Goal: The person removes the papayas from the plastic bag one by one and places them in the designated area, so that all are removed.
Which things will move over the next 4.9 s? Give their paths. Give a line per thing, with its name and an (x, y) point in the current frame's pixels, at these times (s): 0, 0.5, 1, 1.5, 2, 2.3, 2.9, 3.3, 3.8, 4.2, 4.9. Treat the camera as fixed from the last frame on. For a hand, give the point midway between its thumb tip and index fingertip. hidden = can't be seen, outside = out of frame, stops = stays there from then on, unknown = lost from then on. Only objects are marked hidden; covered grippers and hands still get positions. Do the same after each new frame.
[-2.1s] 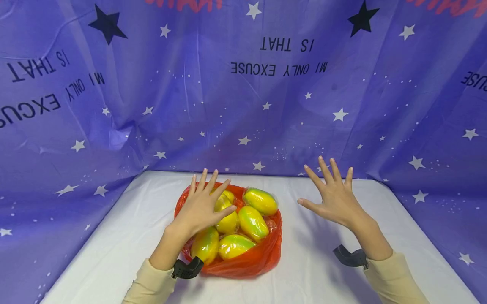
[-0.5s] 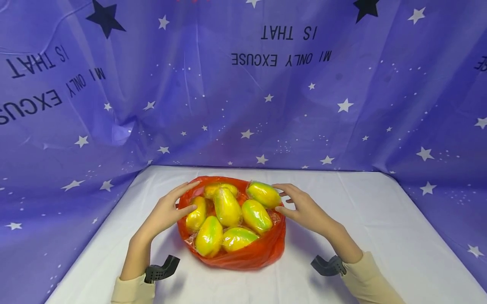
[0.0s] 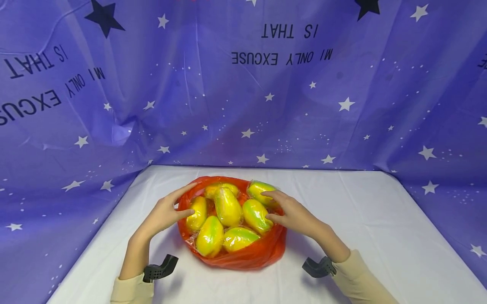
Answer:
plastic-wrapped yellow-green papaya: (257, 216) (257, 216) (257, 216) (257, 215) (258, 214) (260, 214) (264, 213) (269, 208) (282, 203) (295, 200) (309, 198)
right hand: (262, 206) (255, 217) (252, 219) (254, 216) (258, 215) (260, 213) (264, 213) (270, 208) (284, 203) (298, 200) (311, 197)

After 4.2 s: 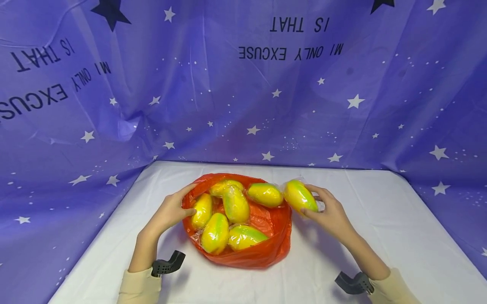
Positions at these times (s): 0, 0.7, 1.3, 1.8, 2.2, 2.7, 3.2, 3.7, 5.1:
plastic-wrapped yellow-green papaya: (301, 198) (315, 197) (314, 198) stops
right hand: (304, 199) (317, 196) (317, 197) (317, 198) (317, 199) (318, 199) (316, 198) (310, 198) (248, 233)

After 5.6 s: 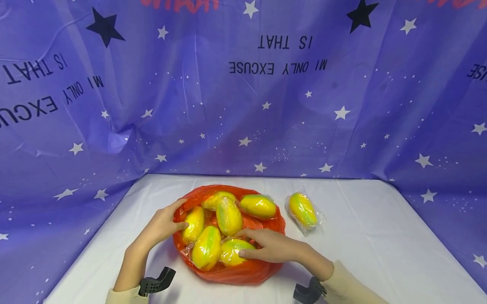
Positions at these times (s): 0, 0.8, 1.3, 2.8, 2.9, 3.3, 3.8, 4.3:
plastic-wrapped yellow-green papaya: (238, 253) (239, 248) (241, 236) (275, 223) (277, 223) (292, 220) (307, 211) (323, 206)
right hand: (235, 247) (235, 247) (236, 231) (272, 218) (272, 218) (290, 212) (305, 204) (323, 195)

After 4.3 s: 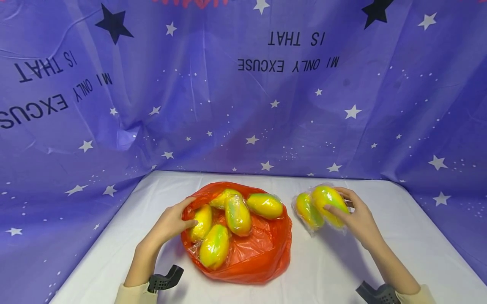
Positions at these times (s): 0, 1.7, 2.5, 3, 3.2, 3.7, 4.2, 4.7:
right hand: (331, 197) (337, 199) (334, 201) (334, 197) (333, 195) (326, 192) (312, 192) (289, 196)

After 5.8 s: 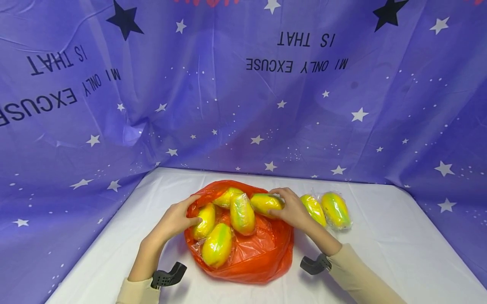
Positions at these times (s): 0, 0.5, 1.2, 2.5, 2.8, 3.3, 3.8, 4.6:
plastic-wrapped yellow-green papaya: (268, 204) (267, 203) (267, 203) (284, 205) (291, 204) (304, 204) (322, 203) (345, 201)
right hand: (267, 204) (266, 205) (268, 204) (287, 206) (294, 205) (307, 205) (325, 204) (349, 201)

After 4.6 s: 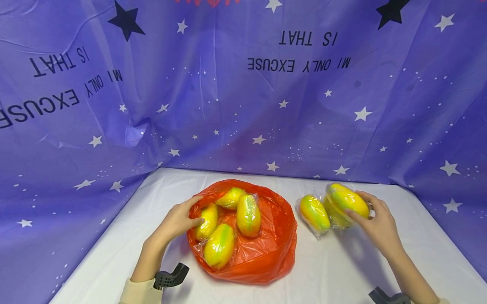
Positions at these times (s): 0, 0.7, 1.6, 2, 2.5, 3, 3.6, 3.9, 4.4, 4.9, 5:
plastic-wrapped yellow-green papaya: (348, 201) (366, 202) (368, 208) (366, 210) (365, 211) (365, 212) (366, 212) (367, 211) (370, 211) (375, 213) (375, 213)
right hand: (352, 201) (371, 202) (373, 207) (371, 209) (369, 210) (369, 211) (369, 211) (371, 211) (369, 206) (350, 200) (345, 199)

